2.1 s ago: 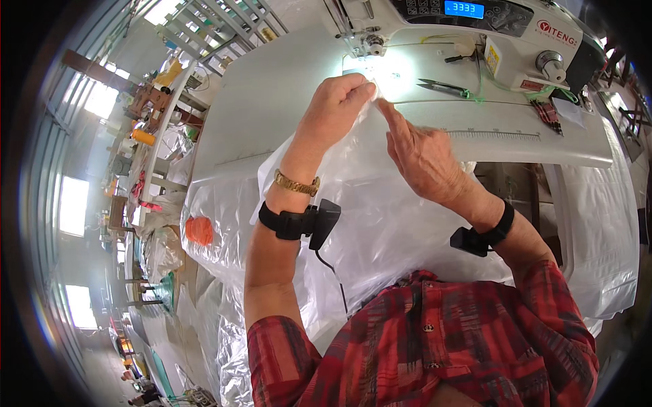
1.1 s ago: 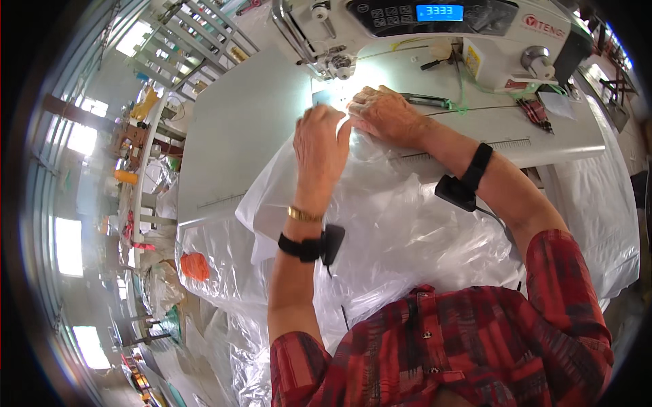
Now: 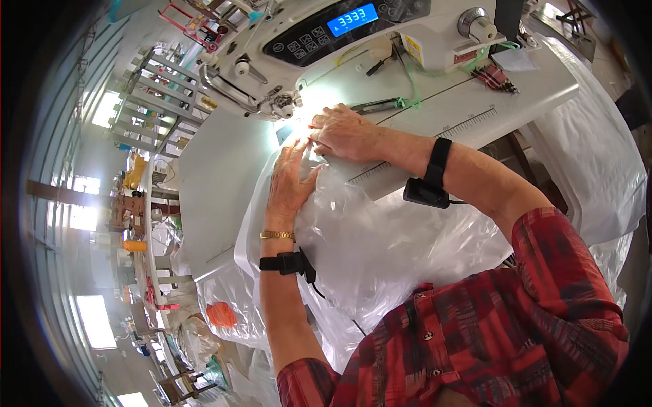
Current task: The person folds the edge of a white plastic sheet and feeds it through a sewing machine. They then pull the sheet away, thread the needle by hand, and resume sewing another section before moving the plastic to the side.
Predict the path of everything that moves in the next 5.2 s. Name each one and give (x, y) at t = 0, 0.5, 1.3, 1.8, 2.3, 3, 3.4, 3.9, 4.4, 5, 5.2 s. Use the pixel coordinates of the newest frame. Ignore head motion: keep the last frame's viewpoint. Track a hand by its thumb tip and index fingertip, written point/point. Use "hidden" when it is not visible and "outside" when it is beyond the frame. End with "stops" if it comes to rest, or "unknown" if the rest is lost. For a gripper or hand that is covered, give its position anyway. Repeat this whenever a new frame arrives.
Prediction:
translucent white plastic sheet: (357, 234) (352, 234) (331, 249) (316, 287) (316, 279) (308, 271) (314, 277) (319, 266) (321, 298) (326, 305) (317, 307)
left hand: (319, 168)/(306, 140) (318, 153)/(301, 136) (362, 314)/(322, 304) (253, 372)/(254, 370) (240, 276)/(229, 265) (331, 281)/(329, 275) (338, 285)/(340, 284) (349, 288)/(349, 290) (391, 288)/(389, 290) (389, 303)/(387, 305) (368, 308)/(366, 311)
right hand: (319, 150)/(318, 138) (319, 147)/(323, 136) (380, 185)/(371, 171) (365, 247)/(361, 247) (364, 325)/(358, 313) (374, 306)/(335, 278) (373, 228)/(366, 228) (381, 210)/(380, 200) (416, 291)/(424, 281) (417, 335)/(407, 330) (417, 327)/(399, 318)

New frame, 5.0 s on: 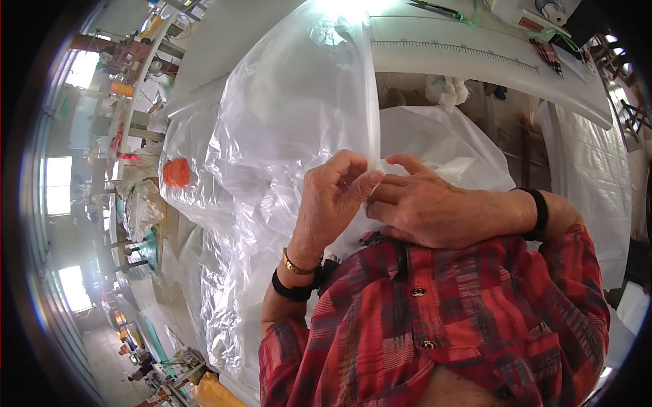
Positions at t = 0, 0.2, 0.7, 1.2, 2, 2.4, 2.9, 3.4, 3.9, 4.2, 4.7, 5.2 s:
translucent white plastic sheet: (301, 142) (288, 144) (254, 82) (270, 141) (266, 159) (274, 148) (289, 126) (297, 98) (282, 76) (269, 80) (287, 122) (280, 186)
left hand: (370, 171)/(366, 175) (344, 170)/(339, 173) (267, 114)/(267, 112) (335, 187)/(335, 186) (324, 188)/(325, 167) (319, 190)/(322, 162) (350, 181)/(356, 161) (351, 136)/(357, 126) (351, 49)/(353, 47) (350, 25)/(352, 24) (366, 194)/(369, 177) (339, 221)/(337, 221)
right hand: (385, 225)/(376, 215) (390, 213)/(373, 195) (323, 149)/(311, 137) (383, 120)/(374, 111) (375, 17)/(362, 18) (358, 14)/(352, 14) (352, 18)/(357, 6) (355, 33)/(365, 16) (356, 31)/(364, 20) (362, 26)/(366, 23) (393, 68)/(383, 43) (379, 113)/(369, 96)

